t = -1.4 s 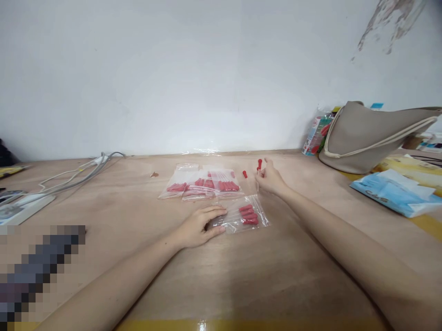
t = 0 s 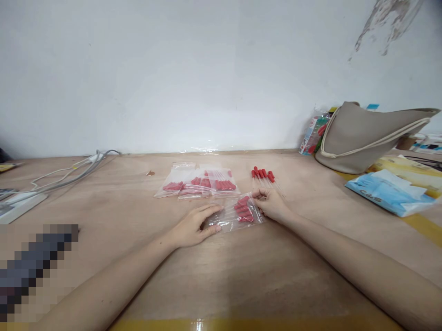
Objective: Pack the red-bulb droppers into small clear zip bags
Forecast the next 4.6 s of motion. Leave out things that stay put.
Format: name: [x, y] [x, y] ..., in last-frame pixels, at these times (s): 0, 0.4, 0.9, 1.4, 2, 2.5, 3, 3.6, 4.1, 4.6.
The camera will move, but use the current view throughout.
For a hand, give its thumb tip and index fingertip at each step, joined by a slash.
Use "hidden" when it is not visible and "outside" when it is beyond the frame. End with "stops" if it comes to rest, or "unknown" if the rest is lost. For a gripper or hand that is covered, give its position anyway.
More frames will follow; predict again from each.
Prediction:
clear zip bag: [237, 212] [237, 213] [234, 216] [234, 216] [234, 216] [240, 187] [234, 178] stops
clear zip bag: hidden hidden hidden hidden hidden hidden hidden hidden [189, 166] [226, 202]
filled zip bag of droppers: [173, 186] [173, 186] [173, 186] [173, 186] [173, 186] [170, 186] [175, 186] [170, 188] [163, 191] [163, 191]
filled zip bag of droppers: [223, 185] [223, 185] [223, 185] [227, 181] [237, 181] hidden hidden hidden hidden hidden
left hand: [220, 228]/[226, 208] [219, 227]/[226, 209] [218, 204]/[223, 191] [224, 203]/[228, 187] [211, 202]/[214, 196] [178, 184]/[176, 183] [176, 169]/[172, 169] unknown
right hand: [247, 199]/[250, 200] [250, 203]/[244, 204] [246, 181]/[244, 182] [238, 174]/[244, 179] [241, 195]/[257, 200] [252, 175]/[249, 175] [236, 187]/[238, 193] [251, 187]/[259, 191] [249, 189]/[258, 194] [265, 176]/[266, 178]

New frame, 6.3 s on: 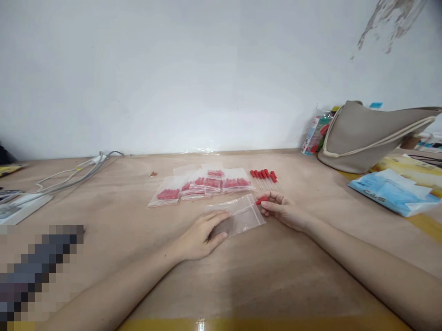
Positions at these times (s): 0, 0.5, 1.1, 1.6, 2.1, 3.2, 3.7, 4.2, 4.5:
red-bulb dropper: [253, 205] [246, 216] [241, 219] [240, 228] [242, 226] [242, 226] [242, 226] hidden hidden
red-bulb dropper: hidden hidden hidden [276, 181] [276, 181] [261, 205] [243, 218] hidden hidden
right hand: [262, 204]/[261, 200] [256, 215]/[254, 215] [255, 217]/[254, 216] [263, 224]/[256, 223] [277, 183]/[280, 181] [268, 199]/[272, 195] [256, 219]/[255, 217] [275, 182]/[278, 180] [267, 183]/[274, 182]

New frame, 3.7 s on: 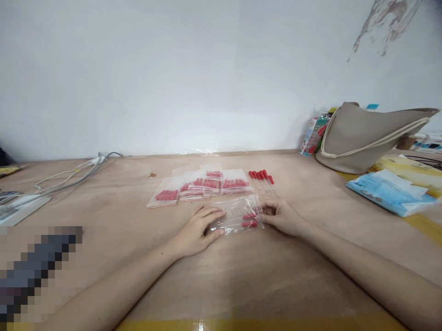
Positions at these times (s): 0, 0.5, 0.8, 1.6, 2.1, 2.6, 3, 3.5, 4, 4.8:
red-bulb dropper: [274, 185] [274, 185] [273, 187] [278, 195] [266, 198] [248, 212] [239, 217] hidden hidden hidden
red-bulb dropper: hidden hidden hidden hidden hidden hidden hidden hidden [273, 178] [255, 202]
right hand: [254, 219]/[254, 218] [273, 183]/[277, 181] [266, 183]/[272, 182] [279, 188]/[282, 183] [271, 195]/[279, 191] [259, 210]/[264, 207] [255, 215]/[254, 220] [264, 182]/[269, 180] [266, 180]/[269, 178] [261, 198]/[266, 195]

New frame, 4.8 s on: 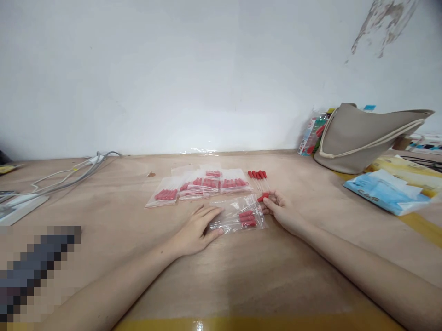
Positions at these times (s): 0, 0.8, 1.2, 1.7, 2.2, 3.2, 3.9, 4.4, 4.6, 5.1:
clear zip bag: [238, 214] [238, 215] [238, 215] [238, 214] [237, 214] [237, 214] [238, 215] [259, 187] [248, 171] [233, 178]
red-bulb dropper: [254, 201] [237, 212] hidden hidden hidden hidden hidden hidden hidden hidden
red-bulb dropper: hidden [267, 180] [267, 180] [274, 187] [260, 198] [239, 208] hidden hidden hidden hidden
right hand: [260, 197]/[265, 195] [254, 200]/[256, 202] [264, 183]/[264, 180] [272, 185]/[280, 174] [265, 193]/[269, 191] [251, 202]/[250, 203] [249, 200]/[250, 203] [273, 178]/[268, 179] [267, 166]/[262, 165] [240, 200]/[241, 204]

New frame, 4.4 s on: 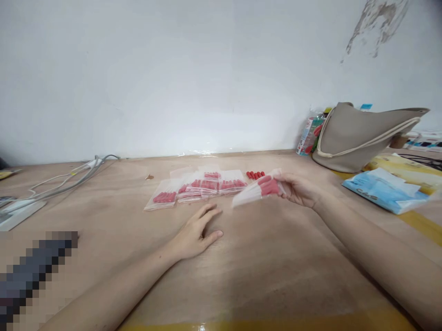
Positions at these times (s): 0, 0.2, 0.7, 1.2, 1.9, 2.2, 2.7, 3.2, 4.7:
clear zip bag: [258, 188] [247, 173] [232, 179] stops
clear zip bag: hidden hidden hidden hidden [215, 221] [219, 224] [232, 226] [233, 226] [237, 224]
red-bulb dropper: hidden hidden [266, 180] [266, 180] [266, 180] [267, 179] [271, 196] [261, 202] [242, 233]
left hand: [219, 232]/[223, 211] [220, 233]/[224, 214] [219, 229]/[224, 216] [175, 169]/[172, 167] [232, 240]/[229, 233] [223, 254]/[233, 227] [235, 246]/[241, 229] [233, 246]/[241, 225] [230, 241]/[238, 225]
right hand: [272, 178]/[267, 180] [265, 166]/[261, 166] [239, 201]/[240, 206] [259, 207]/[255, 205] [266, 176]/[269, 173] [262, 177]/[265, 176] [270, 193]/[269, 193] [262, 199]/[269, 192] [258, 228]/[260, 236]

